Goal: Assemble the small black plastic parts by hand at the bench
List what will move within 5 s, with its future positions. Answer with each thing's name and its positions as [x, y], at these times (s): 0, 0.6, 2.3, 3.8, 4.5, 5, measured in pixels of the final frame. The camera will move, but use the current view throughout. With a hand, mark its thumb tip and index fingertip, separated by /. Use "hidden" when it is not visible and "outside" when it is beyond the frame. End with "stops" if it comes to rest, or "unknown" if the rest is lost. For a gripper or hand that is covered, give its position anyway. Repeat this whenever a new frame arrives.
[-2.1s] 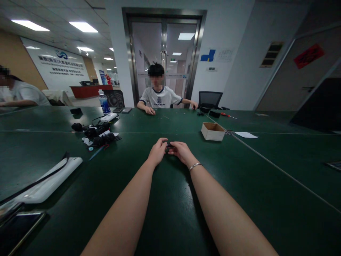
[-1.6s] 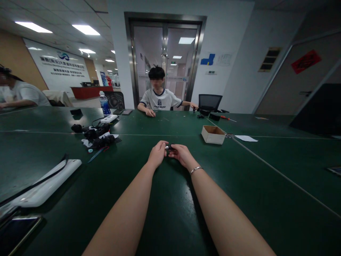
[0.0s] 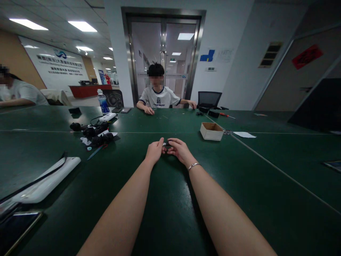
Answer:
small black plastic part with metal clip: [167, 146] [167, 144] hidden [199, 159] [172, 148] [171, 146]
left hand: [163, 138]/[165, 148] [163, 140]/[164, 141] [146, 168]/[149, 164] unknown
right hand: [168, 142]/[169, 140] [169, 141]/[170, 139] [173, 165]/[170, 161] [191, 163]/[191, 159] [167, 151]/[169, 148] [167, 151]/[166, 146]

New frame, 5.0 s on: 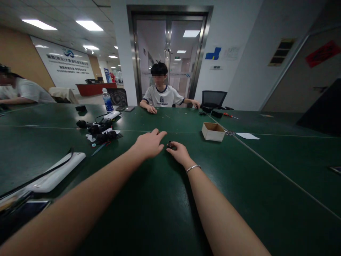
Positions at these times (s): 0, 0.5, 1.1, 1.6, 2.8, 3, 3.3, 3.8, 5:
left hand: [164, 146]/[166, 134] [169, 146]/[168, 146] [164, 144]/[165, 145] [164, 143]/[165, 145] [165, 142]/[164, 147] stops

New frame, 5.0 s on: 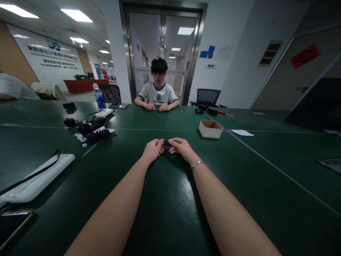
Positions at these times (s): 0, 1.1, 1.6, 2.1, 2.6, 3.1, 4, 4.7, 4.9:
left hand: [163, 140]/[163, 147] [161, 142]/[162, 138] [160, 140]/[163, 140] [161, 140]/[164, 139] stops

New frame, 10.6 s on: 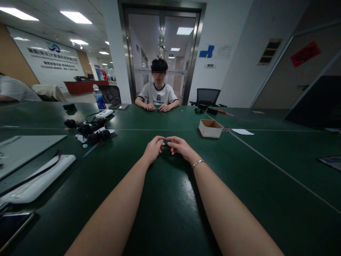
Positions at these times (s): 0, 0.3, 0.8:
right hand: [167, 144]/[165, 139] [167, 145]/[165, 140] [164, 151]/[164, 144]

